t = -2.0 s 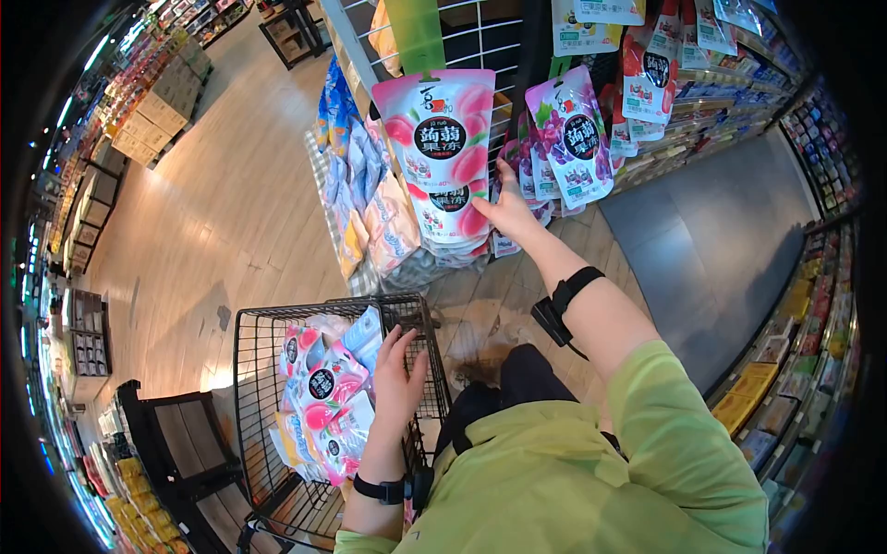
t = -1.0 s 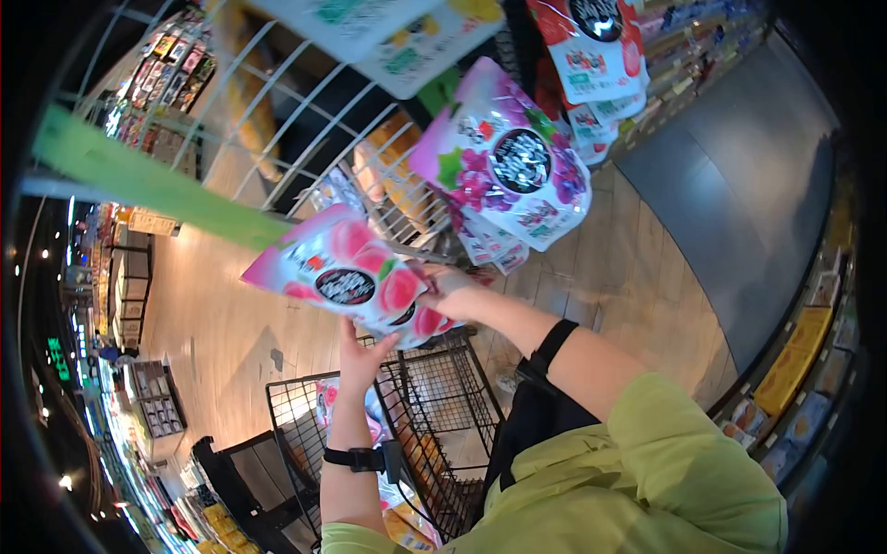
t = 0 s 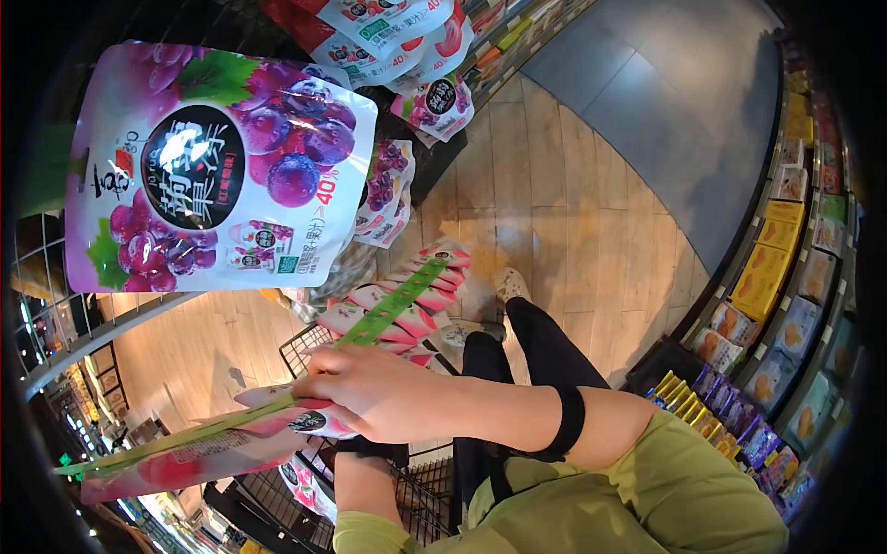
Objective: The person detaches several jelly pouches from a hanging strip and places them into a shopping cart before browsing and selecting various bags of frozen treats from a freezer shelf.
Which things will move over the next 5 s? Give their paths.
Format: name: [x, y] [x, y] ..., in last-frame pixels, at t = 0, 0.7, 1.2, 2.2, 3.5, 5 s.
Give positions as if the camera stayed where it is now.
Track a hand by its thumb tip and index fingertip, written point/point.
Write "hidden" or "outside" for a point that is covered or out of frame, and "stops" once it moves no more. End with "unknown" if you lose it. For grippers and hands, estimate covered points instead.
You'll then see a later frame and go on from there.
green hanging strip of peach jelly pouches: [298, 395] [311, 409] [343, 395] [363, 409] [148, 508] [148, 508]
pink peach jelly pouch: hidden hidden hidden [473, 276] [562, 381] hidden
left hand: [320, 349]/[341, 323] [330, 353]/[356, 321] [401, 365]/[421, 343] [418, 391]/[437, 364] [356, 354]/[342, 332] unknown
right hand: [330, 409]/[304, 394] [355, 417]/[321, 385] [444, 273]/[429, 267] [487, 303]/[477, 300] [628, 364]/[595, 348] unknown

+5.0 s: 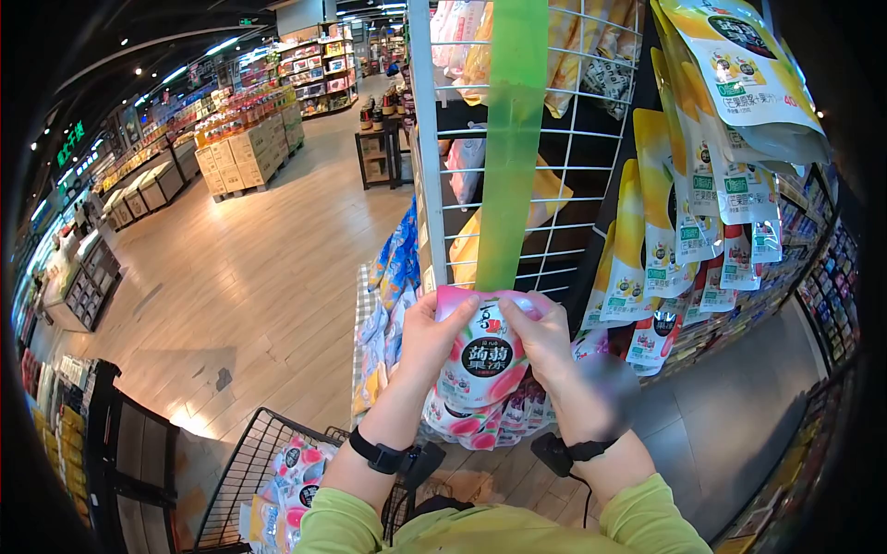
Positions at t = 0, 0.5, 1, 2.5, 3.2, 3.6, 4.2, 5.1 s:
green hanging strip of peach jelly pouches: [478, 415] [478, 415] [478, 415] [478, 415] [487, 408] [465, 425] [445, 435] [454, 452]
pink peach jelly pouch: [485, 349] [493, 365] [493, 375] [503, 369] [489, 346] [481, 363] [528, 400] [528, 400]
left hand: [474, 299]/[469, 294] [480, 310]/[473, 309] [476, 324]/[469, 314] [484, 321]/[481, 327] [424, 351]/[427, 338] [416, 387]/[417, 372] [420, 416]/[431, 406] [454, 427]/[458, 436]
right hand: [504, 302]/[504, 303] [508, 318]/[507, 321] [504, 329]/[500, 326] [506, 326]/[511, 323] [527, 340]/[516, 330] [506, 377]/[487, 381] [547, 456]/[551, 442] [508, 486]/[509, 476]

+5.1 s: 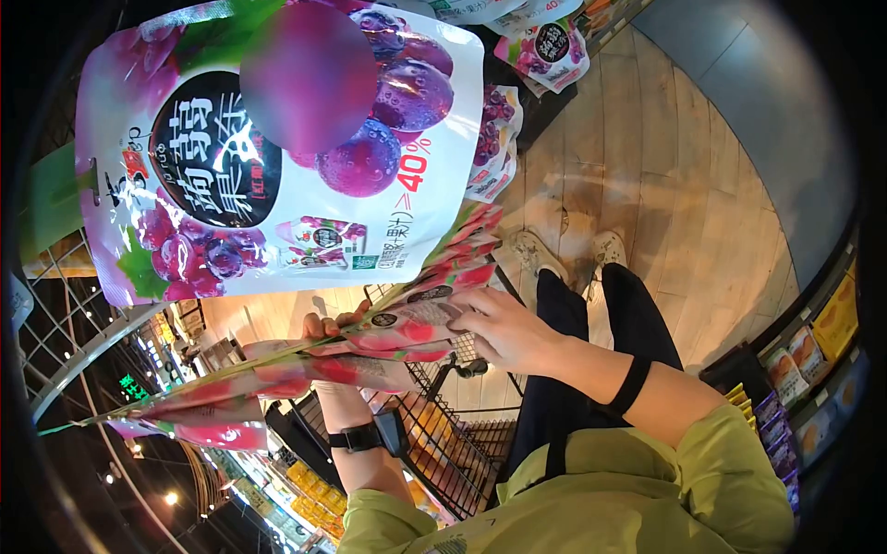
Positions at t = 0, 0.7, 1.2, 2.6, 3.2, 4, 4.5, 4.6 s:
green hanging strip of peach jelly pouches: [346, 346] [369, 334] [354, 351] [346, 339] [350, 265] [309, 245] stops
pink peach jelly pouch: hidden hidden [519, 201] [577, 242] [527, 408] [76, 454] [74, 437] [75, 438]
left hand: [298, 337]/[318, 338] [324, 345]/[351, 337] [310, 357]/[354, 344] [324, 345]/[347, 336] [319, 265]/[303, 243] unknown
right hand: [475, 334]/[461, 323] [472, 314]/[468, 306] [526, 223]/[523, 206] [606, 249]/[602, 234] [611, 422]/[610, 404] unknown

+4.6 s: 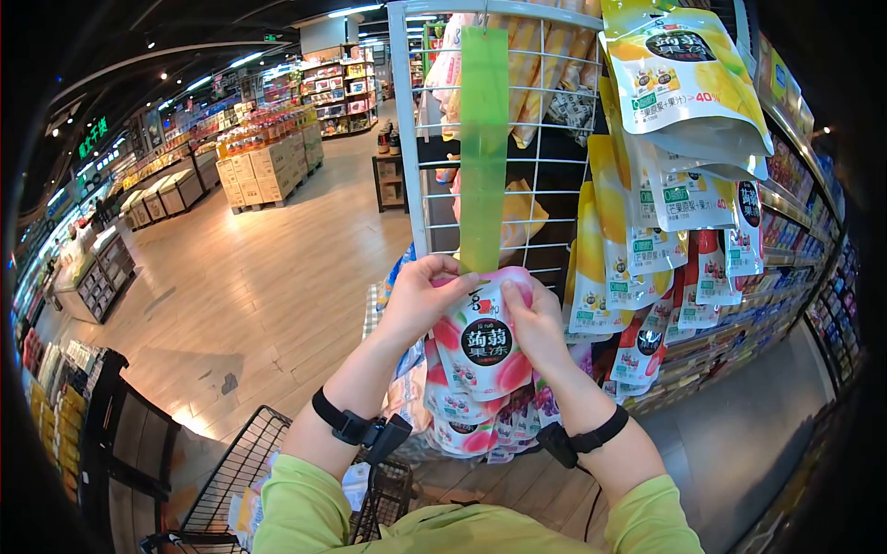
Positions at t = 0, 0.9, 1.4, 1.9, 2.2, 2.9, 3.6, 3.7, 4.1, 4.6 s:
pink peach jelly pouch: [486, 335] [469, 341] stops
left hand: [474, 280]/[468, 275] [433, 300]/[413, 268] [421, 372]/[425, 360] [415, 424]/[415, 407] [412, 448]/[420, 445] [421, 423]/[414, 411] [426, 427]/[432, 422] [424, 427]/[435, 421] [421, 430]/[425, 423] [443, 394]/[417, 359]
right hand: [507, 283]/[499, 282] [499, 319]/[517, 292] [515, 355]/[507, 338] [514, 399]/[493, 387] [492, 445]/[491, 437] [487, 439]/[479, 441] [490, 436]/[480, 434] [488, 434]/[480, 435] [487, 447]/[482, 451] [509, 420]/[526, 383]

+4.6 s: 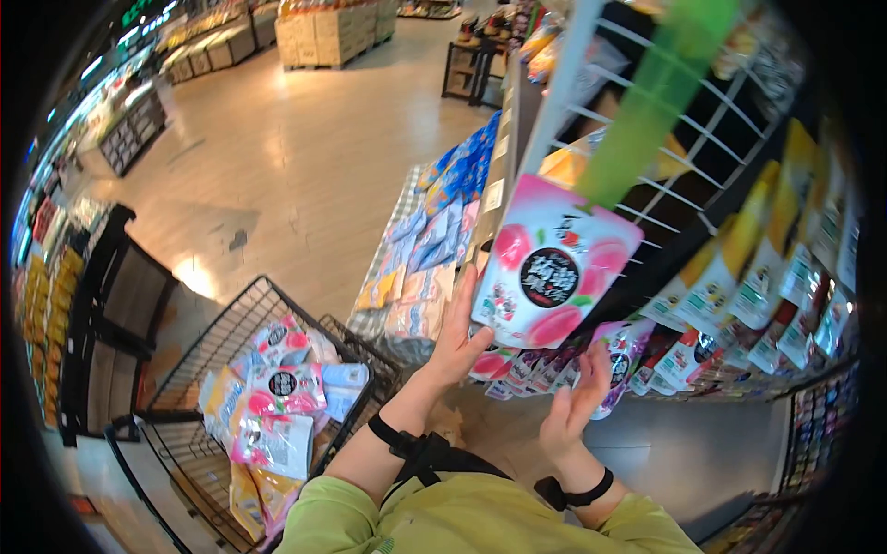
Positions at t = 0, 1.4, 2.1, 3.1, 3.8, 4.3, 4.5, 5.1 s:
pink peach jelly pouch: [284, 388] [280, 388] [299, 379] [364, 332] [573, 308] [597, 257] [597, 252] [576, 258]
left hand: [493, 327]/[471, 271] [253, 448]/[245, 430] [265, 402]/[267, 388] [382, 417]/[368, 347] [577, 215]/[562, 156] [651, 159]/[629, 141] [646, 148]/[626, 148] [626, 173]/[623, 123]
right hand: [564, 389]/[598, 352] [309, 408]/[289, 382] [314, 324]/[324, 280] [380, 426]/[380, 360] [634, 327]/[625, 295] [656, 265]/[641, 240] [659, 255]/[640, 234] [624, 266]/[626, 248]

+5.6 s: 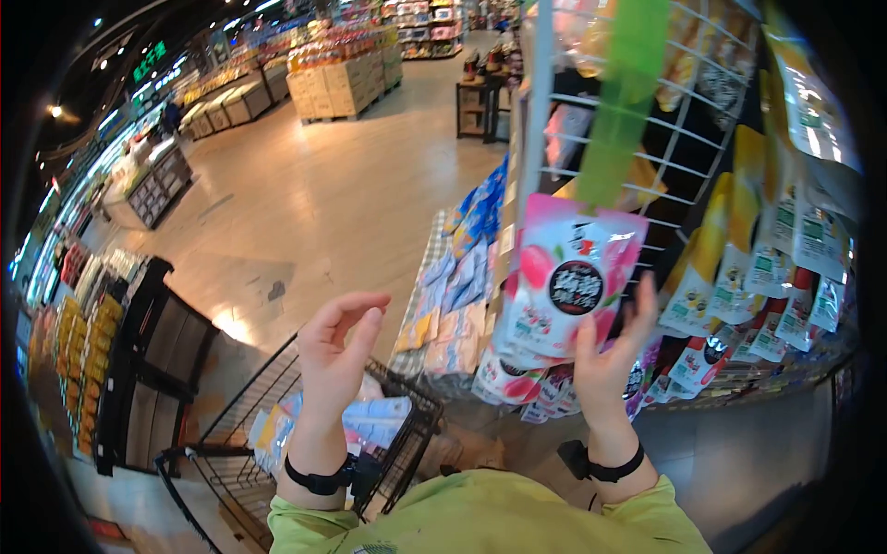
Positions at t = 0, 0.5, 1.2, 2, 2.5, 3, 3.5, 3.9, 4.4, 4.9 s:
pink peach jelly pouch: [315, 469] [315, 469] [297, 463] [304, 382] [431, 376] [621, 282] [630, 248] [622, 241] [608, 255] [593, 251]
left hand: [379, 315]/[380, 297] [264, 443]/[261, 436] [292, 484]/[292, 464] [288, 382]/[290, 364] [394, 379]/[408, 307] [608, 148]/[583, 107] [643, 144]/[628, 128] [641, 140]/[626, 122] [624, 171]/[621, 126] [434, 254]/[420, 191]
right hand: [594, 320]/[648, 279] [338, 425]/[330, 404] [334, 465]/[309, 461] [409, 385]/[384, 348] [460, 420]/[481, 370] [635, 328]/[643, 305] [643, 288]/[647, 259] [637, 276]/[636, 246] [622, 292]/[624, 261] [601, 313]/[644, 277]

